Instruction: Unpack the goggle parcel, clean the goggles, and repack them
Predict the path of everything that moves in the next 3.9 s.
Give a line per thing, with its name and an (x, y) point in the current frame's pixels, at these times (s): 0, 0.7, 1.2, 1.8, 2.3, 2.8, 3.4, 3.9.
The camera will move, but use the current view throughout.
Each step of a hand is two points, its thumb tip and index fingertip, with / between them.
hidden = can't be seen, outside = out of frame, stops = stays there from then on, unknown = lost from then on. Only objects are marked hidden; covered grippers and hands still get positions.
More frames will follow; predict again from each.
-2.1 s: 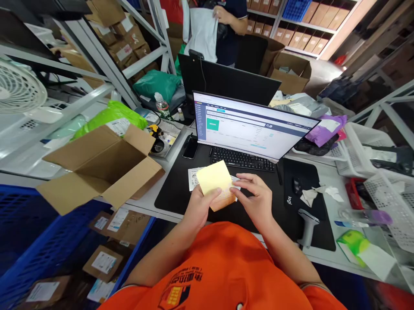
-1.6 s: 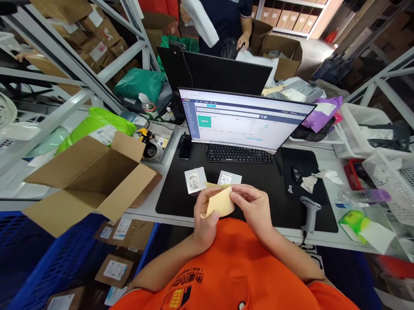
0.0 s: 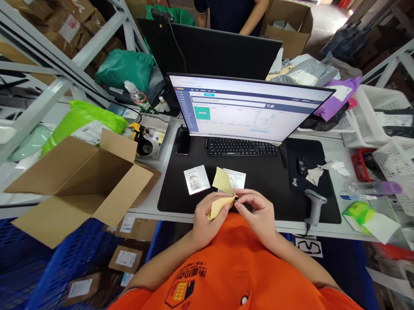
yellow sticker sheet: (223, 196) (174, 169) (171, 168) (172, 165) (158, 146) (175, 130) (189, 143) (187, 147)
left hand: (228, 204)/(233, 198) (169, 172)/(160, 172) (166, 172)/(158, 172) (164, 170)/(153, 168) (150, 155)/(136, 156) (163, 130)/(161, 123) (180, 149)/(180, 147) (195, 200)/(185, 171)
right hand: (238, 201)/(238, 203) (238, 182)/(237, 184) (238, 182)/(237, 184) (236, 181)/(240, 180) (240, 177)/(244, 174) (250, 184)/(250, 179) (248, 200)/(254, 183) (231, 196)/(235, 178)

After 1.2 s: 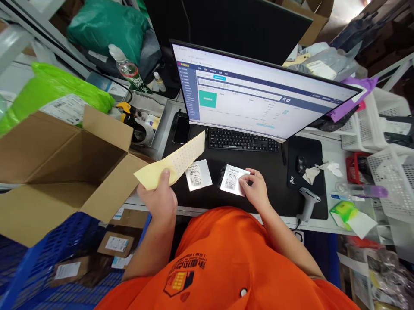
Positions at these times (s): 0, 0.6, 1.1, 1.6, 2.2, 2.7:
yellow sticker sheet: (173, 164) (174, 161) (155, 134) (174, 116) (188, 132) (187, 137)
left hand: (166, 168)/(156, 166) (164, 165)/(149, 162) (145, 145)/(127, 144) (160, 114)/(158, 106) (178, 138)/(178, 136) (194, 194)/(183, 163)
right hand: (242, 180)/(240, 182) (240, 179)/(243, 178) (244, 176)/(248, 171) (254, 184)/(255, 178) (249, 198)/(256, 180) (230, 192)/(235, 173)

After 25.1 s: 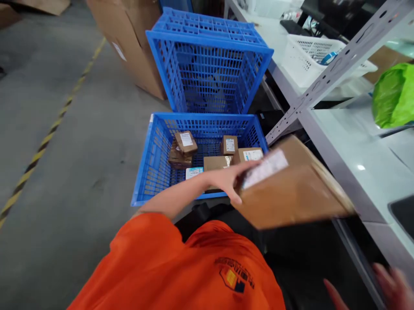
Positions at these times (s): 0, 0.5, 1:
sealed brown cardboard parcel: (291, 185) (323, 257) (402, 137)
left hand: (241, 207)/(264, 165) (276, 232)/(292, 207) (249, 176)/(246, 176)

